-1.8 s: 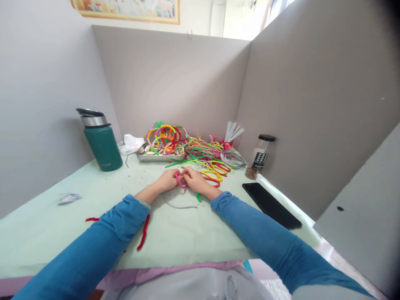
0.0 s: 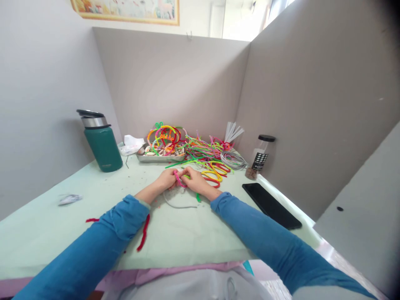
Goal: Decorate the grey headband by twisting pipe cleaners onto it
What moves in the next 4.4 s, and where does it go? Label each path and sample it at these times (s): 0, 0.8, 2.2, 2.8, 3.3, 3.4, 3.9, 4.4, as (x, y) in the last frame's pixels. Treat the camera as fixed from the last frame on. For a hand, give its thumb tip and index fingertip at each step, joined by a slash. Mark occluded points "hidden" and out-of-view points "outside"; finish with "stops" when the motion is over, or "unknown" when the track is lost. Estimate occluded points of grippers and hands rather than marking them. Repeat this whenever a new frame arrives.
left hand: (185, 171)/(179, 181) (187, 171)/(180, 182) (184, 173)/(181, 179) (184, 173)/(181, 180) (181, 175)/(180, 179) (181, 175)/(180, 179) (179, 173)/(178, 178) (180, 173)/(182, 172)

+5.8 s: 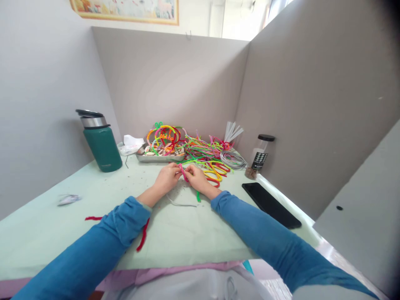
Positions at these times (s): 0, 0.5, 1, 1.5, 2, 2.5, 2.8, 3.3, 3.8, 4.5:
grey headband: (168, 198) (169, 199) (168, 198) (168, 198) (167, 197) (167, 197) (167, 197) (166, 197) (166, 196) (167, 188)
pink and green pipe cleaner: (183, 172) (184, 174) (183, 176) (183, 176) (182, 170) (181, 170) (181, 171) (183, 173) (183, 173) (180, 162)
left hand: (181, 173)/(183, 174) (181, 173)/(183, 175) (184, 174)/(183, 179) (185, 174)/(185, 175) (183, 173)/(182, 166) (183, 172)/(179, 164) (185, 172)/(180, 165) (186, 173)/(183, 176) (185, 171)/(183, 174) (176, 161)/(176, 163)

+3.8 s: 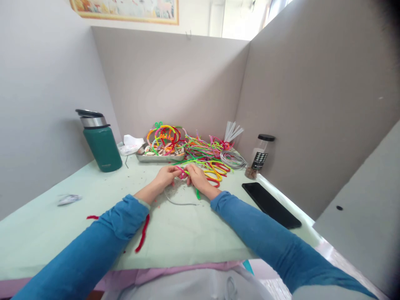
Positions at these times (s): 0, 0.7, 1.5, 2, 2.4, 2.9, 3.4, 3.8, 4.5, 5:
grey headband: (166, 196) (167, 188) (166, 190) (166, 191) (164, 199) (169, 196) (163, 197) stops
pink and green pipe cleaner: (183, 172) (180, 162) (180, 166) (180, 167) (186, 174) (189, 172) (186, 173) (187, 175) stops
left hand: (185, 171)/(182, 174) (176, 161)/(175, 163) (180, 164)/(178, 166) (179, 165)/(179, 167) (185, 174)/(181, 178) (186, 170)/(186, 171) (184, 169)/(178, 174) (185, 172)/(180, 175) stops
right hand: (187, 166)/(184, 171) (185, 168)/(186, 174) (181, 175)/(179, 178) (187, 174)/(183, 174) (184, 176)/(179, 168) (195, 165)/(191, 164) (188, 170)/(186, 165) (184, 173)/(187, 177) stops

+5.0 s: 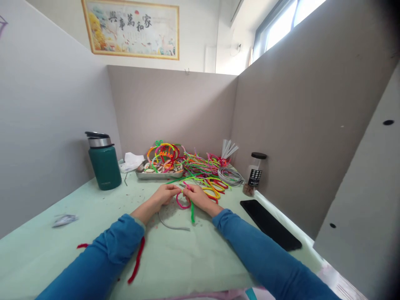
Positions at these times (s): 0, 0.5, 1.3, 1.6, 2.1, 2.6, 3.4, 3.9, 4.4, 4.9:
left hand: (184, 189)/(180, 192) (183, 190)/(175, 193) (183, 192)/(175, 195) (183, 191)/(176, 195) (183, 191)/(175, 196) (182, 192)/(177, 197) (186, 196)/(182, 199) (185, 194)/(182, 198) (184, 191)/(180, 201) (184, 191)/(179, 198)
right hand: (184, 191)/(186, 196) (185, 186)/(188, 179) (181, 193)/(180, 193) (180, 193)/(182, 193) (180, 192)/(181, 193) (182, 193)/(183, 193) (183, 192)/(184, 194) (183, 192)/(184, 193) (183, 191)/(185, 195) (181, 192)/(181, 193)

